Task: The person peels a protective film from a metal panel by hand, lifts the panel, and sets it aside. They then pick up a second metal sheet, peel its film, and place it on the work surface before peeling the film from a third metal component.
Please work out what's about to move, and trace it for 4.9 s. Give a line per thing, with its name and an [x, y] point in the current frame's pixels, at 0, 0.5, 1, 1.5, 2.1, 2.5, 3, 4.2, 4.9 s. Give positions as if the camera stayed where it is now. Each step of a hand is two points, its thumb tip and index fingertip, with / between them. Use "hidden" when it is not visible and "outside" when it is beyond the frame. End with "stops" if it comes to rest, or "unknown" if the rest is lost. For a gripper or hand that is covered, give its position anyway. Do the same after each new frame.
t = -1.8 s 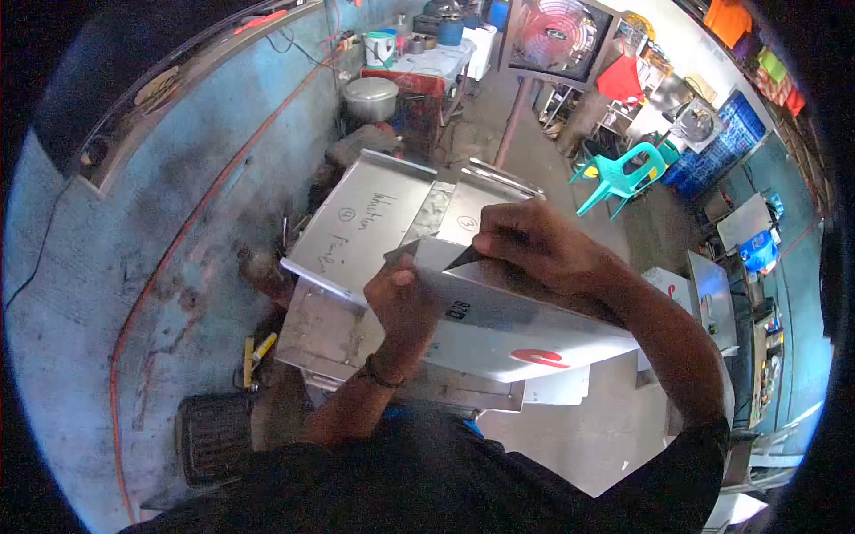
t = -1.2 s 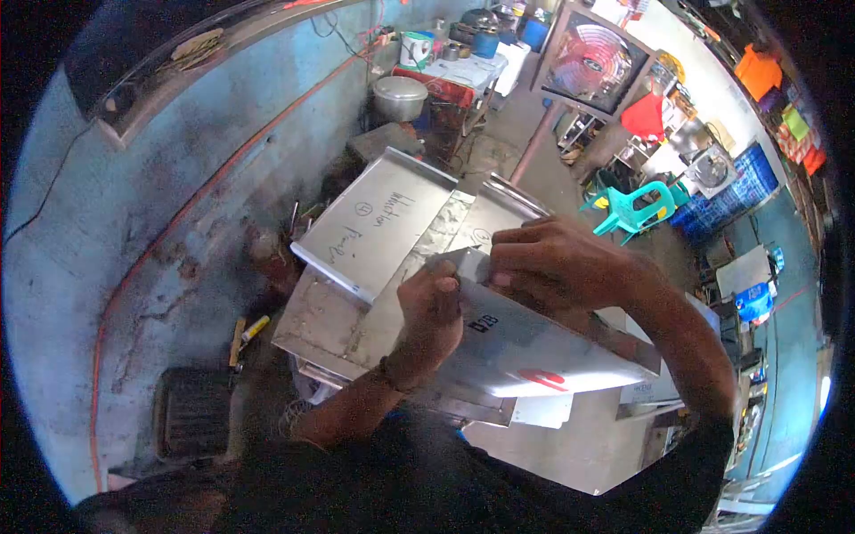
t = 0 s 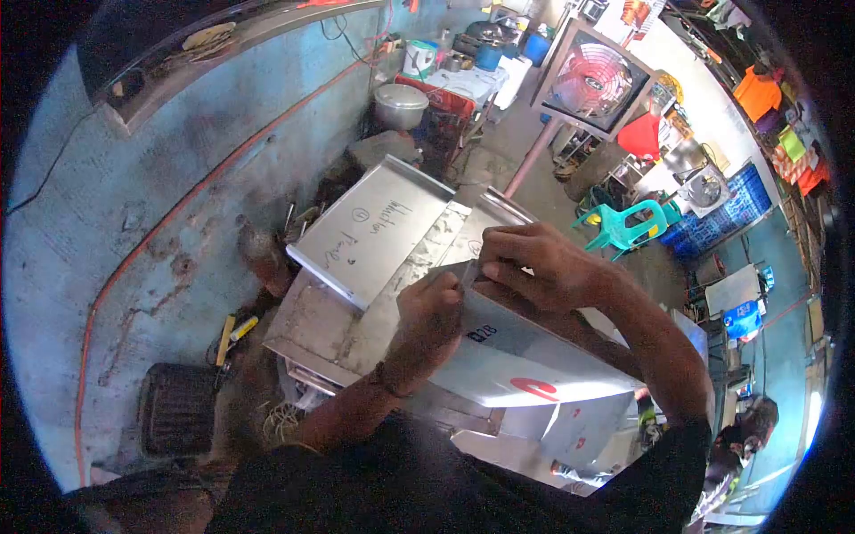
left hand: [454, 285]/[457, 299] [462, 280]/[460, 298] [457, 287]/[458, 301] [460, 295]/[456, 294] [454, 293]/[455, 298] [459, 286]/[460, 292] [464, 294]/[461, 282] [466, 285]/[463, 276] [454, 297]/[460, 298]
right hand: [490, 274]/[495, 269] [491, 289]/[489, 271] [479, 284]/[490, 277] [486, 258]/[500, 263] [481, 268]/[499, 276] [485, 257]/[504, 272] [487, 251]/[509, 268] [492, 251]/[511, 277] [477, 275]/[501, 291]

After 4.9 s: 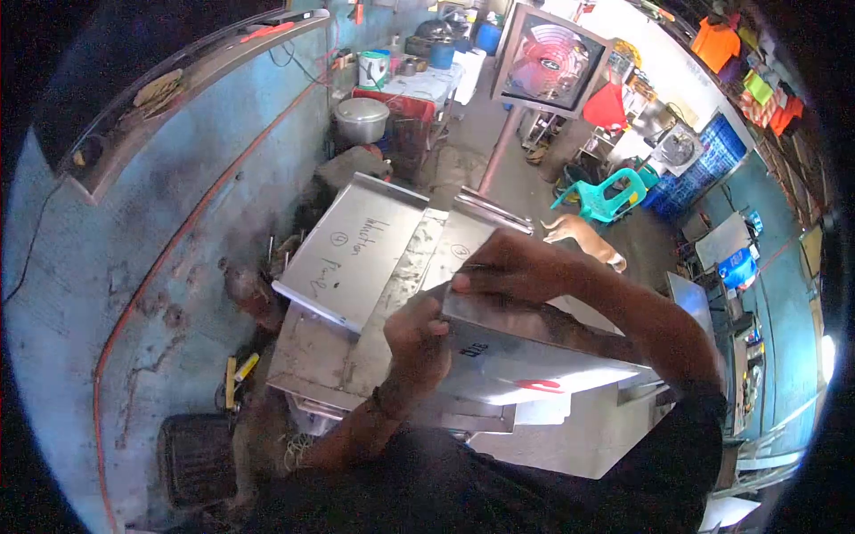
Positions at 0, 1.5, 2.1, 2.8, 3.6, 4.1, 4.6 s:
steel panel marked 15: [518, 358] [500, 374] [486, 386] [515, 343] [515, 358] [533, 364] [533, 364]
small pointed metal blade: [436, 292] [401, 310] hidden hidden [448, 280] [504, 249] [564, 245]
strip of protective film: [457, 278] [666, 328] [686, 387] [583, 415] [599, 264] [580, 254] [603, 245]
left hand: [438, 322]/[447, 315] [411, 351]/[386, 323] [349, 360]/[347, 329] [417, 310]/[410, 292] [476, 312]/[457, 295] [559, 331]/[532, 259] [577, 282]/[572, 259]
right hand: [459, 292]/[486, 302] [681, 268]/[670, 281] [693, 336]/[685, 347] [648, 393]/[621, 379] [643, 247]/[608, 230] [610, 217]/[565, 219] [628, 236]/[605, 226]

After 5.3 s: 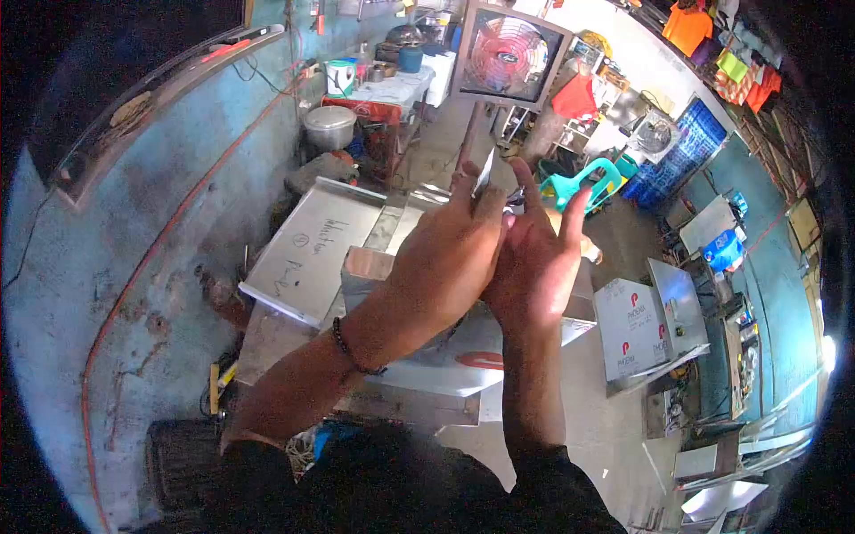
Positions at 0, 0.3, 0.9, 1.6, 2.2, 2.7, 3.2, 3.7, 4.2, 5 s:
steel panel marked 15: [468, 344] [468, 344] [423, 342] [460, 369] [509, 393] [426, 365] [405, 353] [392, 336] [380, 331] [374, 328]
small pointed metal blade: [484, 174] [412, 140] hidden hidden hidden hidden [254, 302] [347, 246] [338, 266] [338, 269]
strip of protective film: [508, 211] [439, 228] hidden hidden hidden hidden hidden hidden hidden hidden
left hand: [502, 225]/[502, 188] [446, 193]/[441, 170] [184, 382]/[182, 381] [259, 394]/[252, 390] [272, 411]/[267, 408] [248, 417]/[243, 412] [259, 322]/[247, 286] [329, 276]/[347, 260] [317, 290]/[337, 278] [319, 295]/[333, 281]
right hand: [588, 193]/[506, 165] [583, 189]/[502, 153] [409, 291]/[421, 236] [445, 243]/[459, 205] [567, 304]/[634, 253] [385, 342]/[417, 305] [365, 347]/[400, 307] [362, 331]/[395, 297] [356, 326]/[395, 296] [350, 328]/[395, 297]

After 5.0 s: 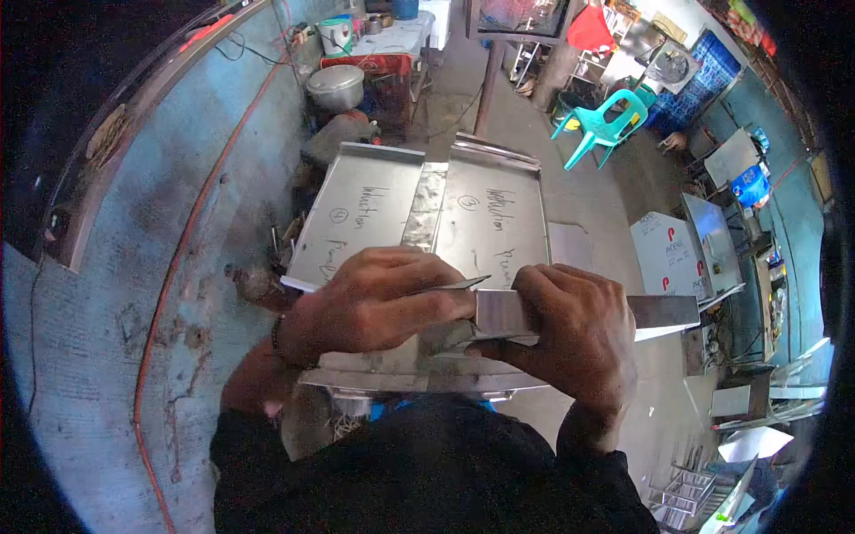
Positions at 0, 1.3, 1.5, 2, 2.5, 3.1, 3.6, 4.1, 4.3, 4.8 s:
steel panel marked 15: [484, 327] [483, 327] [484, 327] [494, 336] [497, 339] [505, 341] [512, 349] [524, 350] [532, 340] [511, 324]
small pointed metal blade: [461, 284] [454, 269] [429, 275] hidden hidden hidden [453, 291] [461, 287] [465, 339] [273, 426]
left hand: [438, 319]/[462, 303] [459, 325]/[466, 302] [464, 280]/[461, 265] [463, 296]/[454, 283] [472, 303]/[453, 301] [476, 307]/[471, 295] [465, 338]/[456, 333] [483, 331]/[468, 316] [486, 377]/[481, 365] [275, 419]/[278, 423]
right hand: [484, 350]/[531, 306] [484, 347]/[534, 306] [484, 346]/[538, 307] [486, 347]/[534, 306] [486, 345]/[536, 306] [486, 347]/[535, 306] [497, 331]/[517, 277] [489, 329]/[537, 293] [497, 310]/[541, 280] [547, 255]/[567, 197]

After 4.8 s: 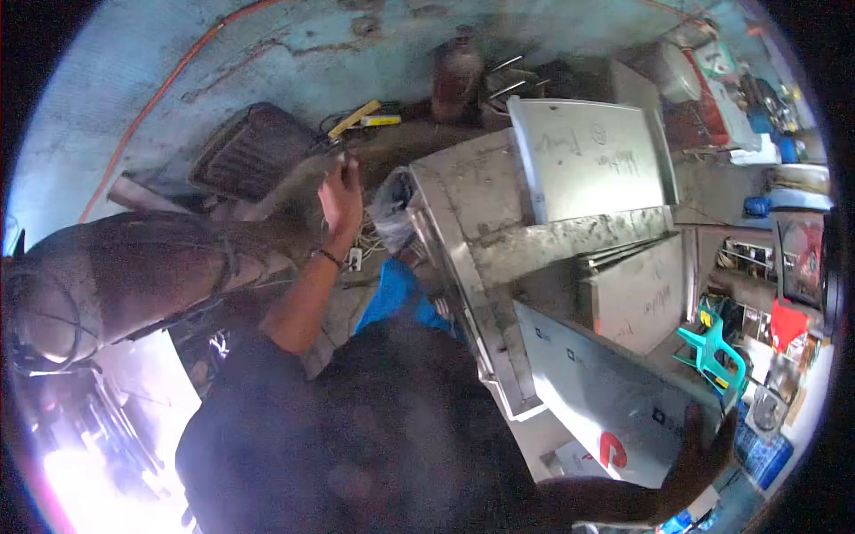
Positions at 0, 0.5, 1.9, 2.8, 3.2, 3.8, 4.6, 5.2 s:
steel panel marked 15: [615, 394] [590, 413] [525, 415] [567, 399] [546, 306] [505, 272] [722, 210] [641, 351]
small pointed metal blade: [343, 163] hidden hidden outside [789, 404] [814, 211] hidden hidden
left hand: [355, 162]/[350, 167] [376, 196]/[372, 192] [558, 324]/[563, 299] outside/[677, 519] outside/[768, 360] outside/[766, 202] unknown
right hand: [692, 413]/[728, 408] [664, 463]/[709, 448] outside/[591, 512] [569, 450]/[585, 449] [585, 492]/[624, 465] [562, 378]/[535, 350] [680, 381]/[661, 366] [671, 434]/[654, 396]

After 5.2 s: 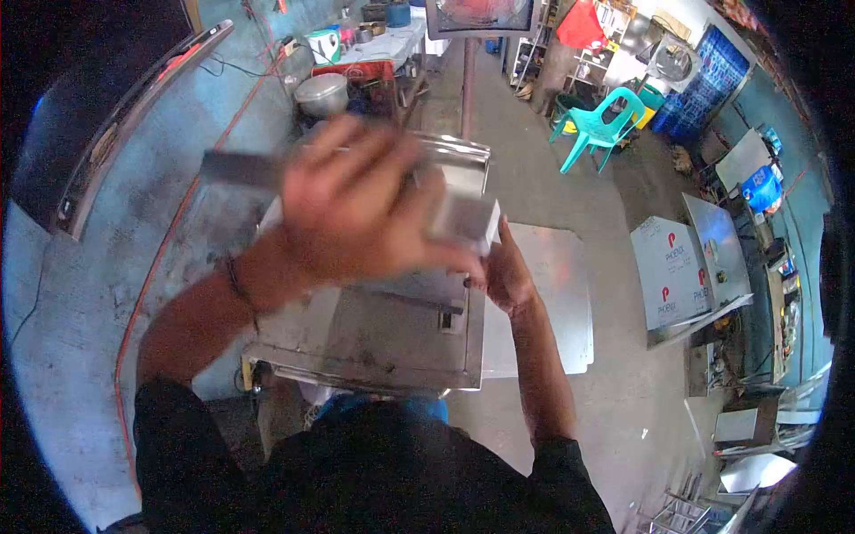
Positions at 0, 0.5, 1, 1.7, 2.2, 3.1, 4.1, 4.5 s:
steel panel marked 15: [401, 247] [392, 246] [410, 236] stops
steel panel marked 11: [310, 213] [310, 213] [310, 213] [310, 213] [299, 219] [226, 231] [181, 280] [225, 301]
small pointed metal blade: hidden [457, 299] [450, 288] hidden hidden hidden [107, 207] [162, 244]
left hand: [468, 251]/[422, 173] [462, 344]/[449, 306] [453, 319]/[446, 299] [283, 262]/[279, 259] [295, 291]/[284, 282] [176, 174]/[155, 191] [120, 205]/[102, 235] [150, 234]/[160, 244]
right hand: [506, 217]/[455, 237] [496, 232]/[495, 236] [507, 295]/[498, 294] [473, 313]/[494, 296] [304, 324]/[303, 307] [253, 265]/[263, 249] [228, 318]/[239, 304] [227, 324]/[236, 310]

